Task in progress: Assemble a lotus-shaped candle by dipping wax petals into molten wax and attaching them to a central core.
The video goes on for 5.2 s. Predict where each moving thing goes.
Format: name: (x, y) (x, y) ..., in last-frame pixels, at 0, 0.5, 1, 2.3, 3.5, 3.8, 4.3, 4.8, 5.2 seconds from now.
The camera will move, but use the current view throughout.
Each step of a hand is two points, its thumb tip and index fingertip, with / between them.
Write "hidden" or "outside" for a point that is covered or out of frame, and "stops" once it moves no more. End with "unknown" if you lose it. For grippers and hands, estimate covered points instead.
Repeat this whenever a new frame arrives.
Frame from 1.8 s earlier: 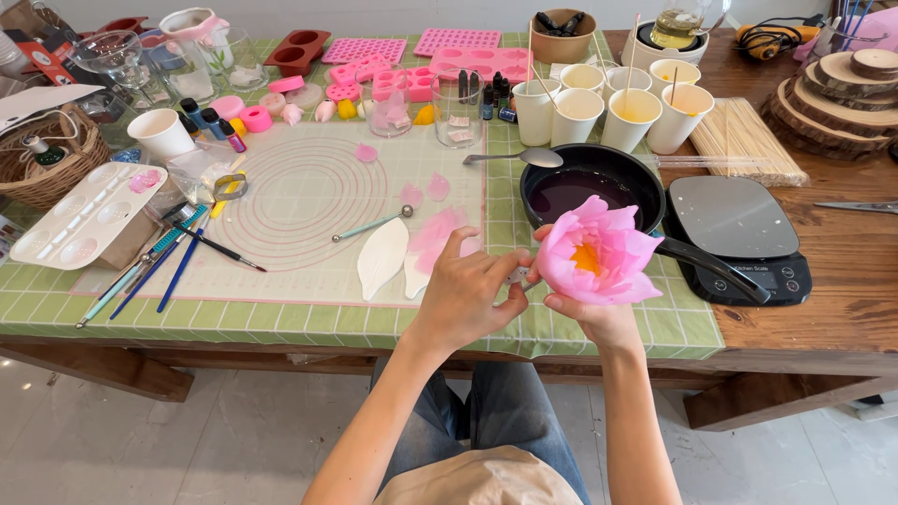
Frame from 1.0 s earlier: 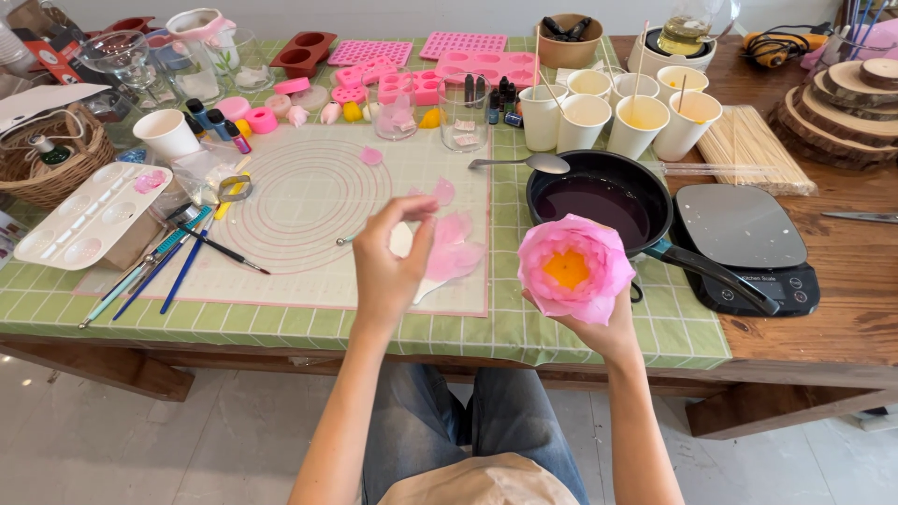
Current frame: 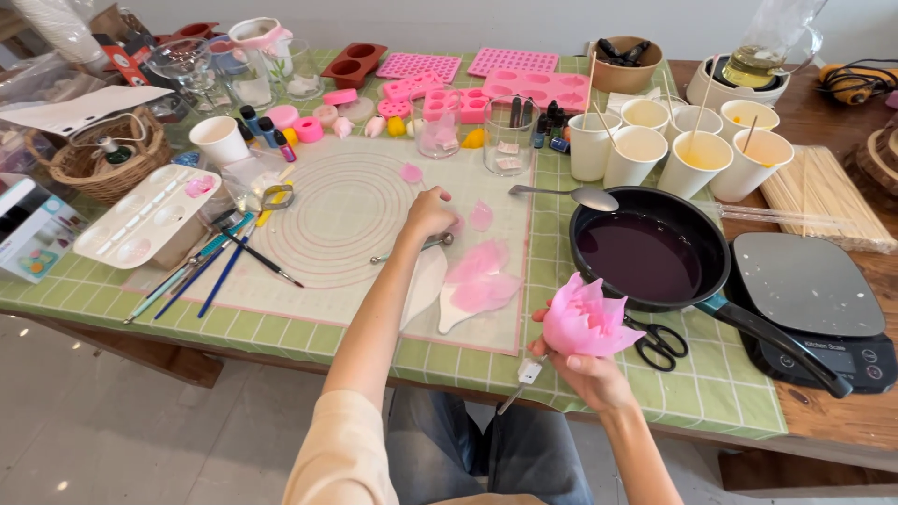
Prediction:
pink wax lotus flower: (586, 321) (566, 331) (564, 329) (569, 323) (632, 318) (597, 315) stops
small pink wax petal: (456, 223) (459, 219) (461, 214) (646, 241) (626, 239) (596, 276) (587, 282) (578, 282) (574, 282)
left hand: (455, 220)/(446, 197) (458, 221)/(460, 204) (454, 209)/(460, 199) (613, 238)/(630, 230) (575, 220)/(598, 195) (561, 246)/(593, 218) (568, 257)/(600, 226) (566, 264)/(602, 232) (561, 265)/(600, 234)
right hand: (570, 362)/(553, 303) (542, 376)/(527, 319) (543, 374)/(528, 317) (548, 366)/(533, 311) (578, 363)/(614, 262) (551, 364)/(573, 291) (548, 366)/(563, 283) (545, 365)/(563, 294) (545, 368)/(562, 291)

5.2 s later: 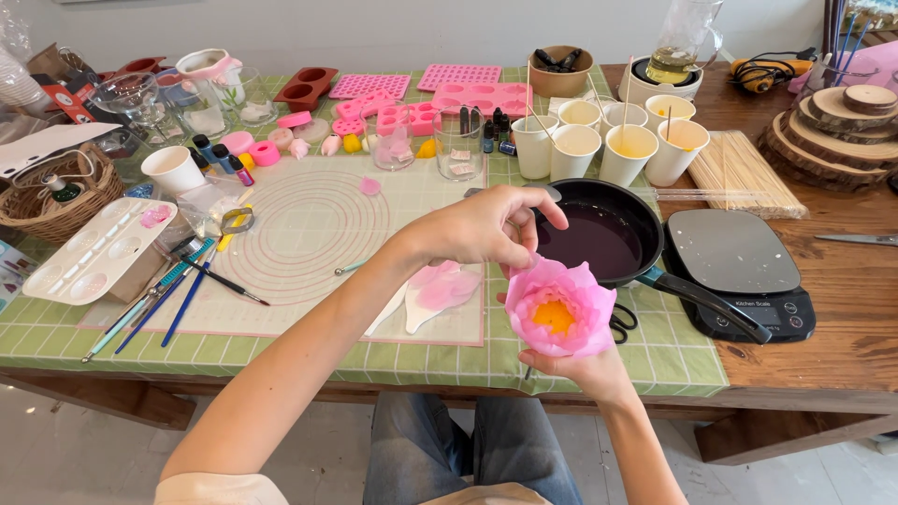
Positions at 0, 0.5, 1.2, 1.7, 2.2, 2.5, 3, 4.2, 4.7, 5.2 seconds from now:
pink wax lotus flower: (558, 309) (573, 305) (565, 298) (554, 281) (562, 284) (556, 281) (553, 270) (574, 296) (595, 294) (593, 302)
small pink wax petal: (523, 264) (543, 258) (538, 252) (528, 237) (538, 238) (532, 236) (529, 226) (539, 247) (561, 245) (561, 251)
left hand: (525, 262)/(557, 231) (522, 229)/(534, 209) (504, 294)/(507, 269) (500, 276)/(502, 246) (499, 284)/(507, 250) (497, 284)/(503, 250) (489, 288)/(491, 248) (526, 217)/(535, 219) (403, 181)/(414, 182) (421, 209)/(419, 210)
right hand: (522, 360)/(530, 287) (534, 354)/(539, 282) (524, 345)/(541, 277) (513, 322)/(535, 262) (517, 324)/(533, 259) (515, 322)/(529, 258) (512, 313)/(523, 252) (537, 344)/(550, 280) (546, 336)/(552, 274) (541, 340)/(545, 286)

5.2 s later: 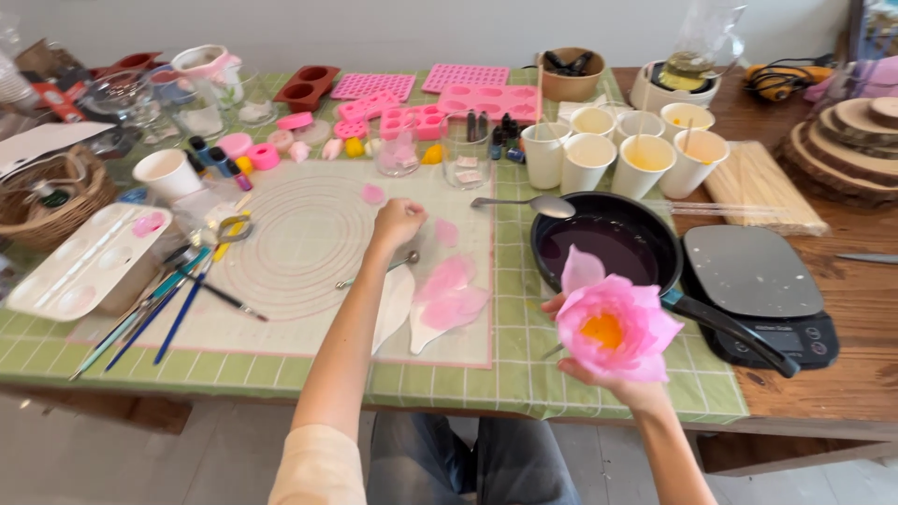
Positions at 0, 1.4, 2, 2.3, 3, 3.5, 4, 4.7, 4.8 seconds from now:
pink wax lotus flower: (615, 327) (657, 331) (658, 349) (662, 355) (713, 337) (797, 337) (781, 341) (672, 362) (663, 367)
small pink wax petal: (581, 271) (617, 280) (614, 296) (613, 305) (665, 285) (751, 281) (730, 288) (601, 331) (588, 341)
small pink wax petal: (446, 231) (453, 236) (456, 236) (462, 237) (467, 227) (627, 245) (659, 253) (769, 278) (757, 314)
left hand: (426, 214)/(424, 214) (443, 256)/(454, 230) (448, 258)/(450, 232) (450, 254)/(446, 230) (458, 238)/(447, 221) (576, 254)/(585, 239) (570, 260)/(576, 255) (626, 282)/(660, 257) (610, 310)/(652, 287)
right hand: (558, 365)/(562, 307) (609, 377)/(602, 310) (609, 396)/(605, 323) (620, 409)/(604, 323) (662, 383)/(650, 304) (742, 386)/(738, 298) (731, 389)/(713, 302) (652, 421)/(655, 275) (648, 433)/(641, 304)

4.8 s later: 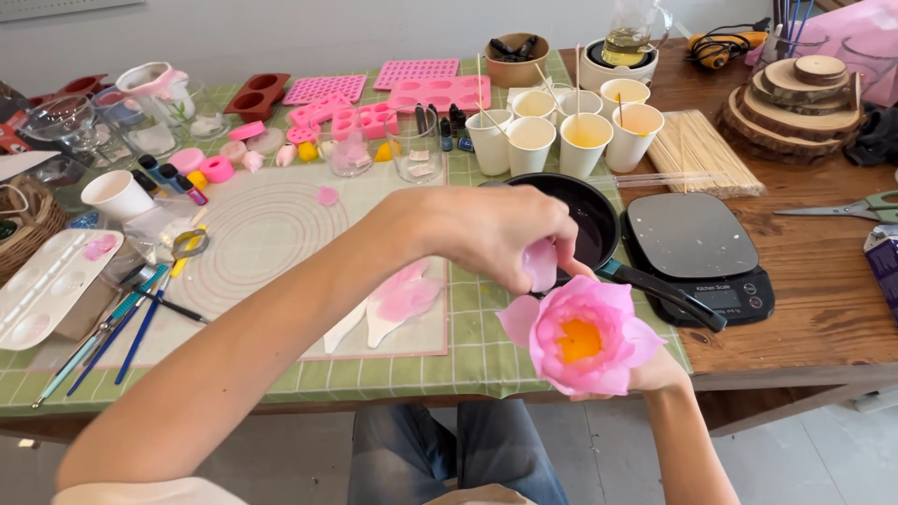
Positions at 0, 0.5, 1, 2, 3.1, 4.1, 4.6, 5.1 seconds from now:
pink wax lotus flower: (586, 335) (544, 327) (541, 324) (536, 315) (502, 291) (504, 295) (508, 289) (516, 286)
small pink wax petal: (518, 318) (480, 316) (478, 312) (475, 296) (444, 272) (453, 274) (460, 268) (470, 263)
small pink wax petal: (540, 264) (508, 272) (510, 273) (498, 265) (479, 235) (490, 241) (493, 234) (501, 232)
left hand: (519, 285)/(559, 260) (487, 296)/(534, 282) (486, 297)/(539, 283) (491, 259)/(516, 263) (417, 262)/(438, 245) (446, 294)/(471, 279) (449, 287)/(473, 269) (455, 293)/(476, 275)
right hand: (575, 399)/(566, 278) (542, 390)/(531, 283) (539, 386)/(527, 305) (520, 381)/(513, 297) (491, 351)/(487, 288) (487, 351)/(488, 287) (494, 343)/(494, 295) (496, 341)/(495, 295)

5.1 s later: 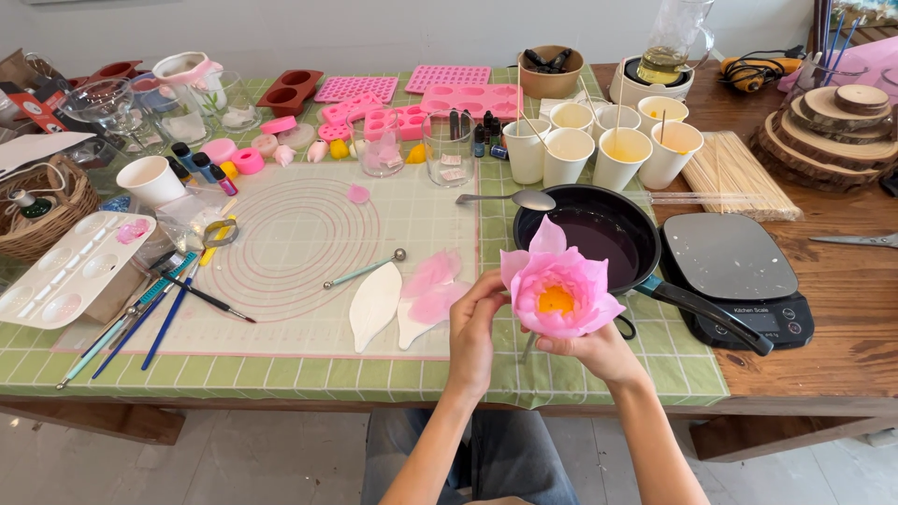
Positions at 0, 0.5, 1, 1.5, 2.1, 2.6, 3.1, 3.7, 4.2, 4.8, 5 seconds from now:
pink wax lotus flower: (560, 292) (559, 295) (549, 317) (554, 302) (568, 287) (563, 275) (563, 274) (559, 276) (570, 263) (570, 271) (570, 274)
small pink wax petal: (514, 265) (513, 267) (501, 289) (505, 275) (520, 260) (523, 245) (526, 244) (520, 247) (549, 217) (550, 224) (541, 227)
small pink wax petal: (547, 236) (550, 238) (541, 261) (546, 251) (560, 238) (564, 228) (565, 229) (559, 230) (593, 216) (598, 228) (589, 223)
left hand: (497, 294)/(520, 278) (500, 297)/(524, 282) (484, 273)/(529, 255) (484, 269)/(522, 264) (490, 262)/(535, 248) (514, 200)/(528, 193) (547, 238)/(546, 211) (540, 233)/(562, 199) (504, 227)/(512, 207) (514, 283)/(525, 264) (490, 232)/(502, 217)
right hand: (537, 345)/(536, 299) (535, 348)/(540, 289) (530, 366)/(537, 290) (536, 356)/(541, 296) (543, 341)/(541, 291) (539, 325)/(542, 278) (540, 327)/(544, 278) (538, 330)/(541, 280) (530, 301)/(546, 264) (526, 302)/(543, 271) (530, 314)/(543, 275)

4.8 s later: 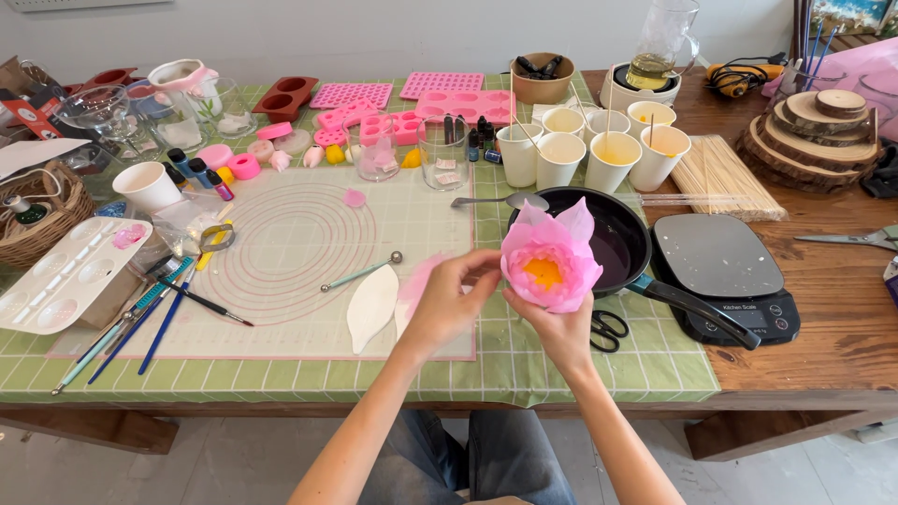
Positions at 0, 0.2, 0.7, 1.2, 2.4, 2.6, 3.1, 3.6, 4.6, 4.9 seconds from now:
small pink wax petal: (530, 217) (522, 220) (505, 232) (505, 235) (502, 237) (502, 237) (501, 253) (502, 241) hidden hidden
small pink wax petal: (575, 220) (567, 216) (549, 228) stops
left hand: (497, 275)/(508, 257) (473, 225)/(485, 211) (564, 205)/(567, 207) (567, 206)/(559, 212) (543, 186)/(543, 192) (545, 218)/(548, 207) (543, 205)/(537, 202) (550, 213)/(534, 211) (542, 205)/(544, 204) (538, 203)/(543, 201)
right hand: (509, 293)/(525, 263) (513, 304)/(525, 266) (510, 318)/(515, 286) (511, 322)/(517, 287) (516, 318)/(521, 283) (516, 316)/(522, 280) (516, 322)/(521, 289) (517, 321)/(521, 282) (519, 315)/(530, 268) (517, 318)/(528, 269)

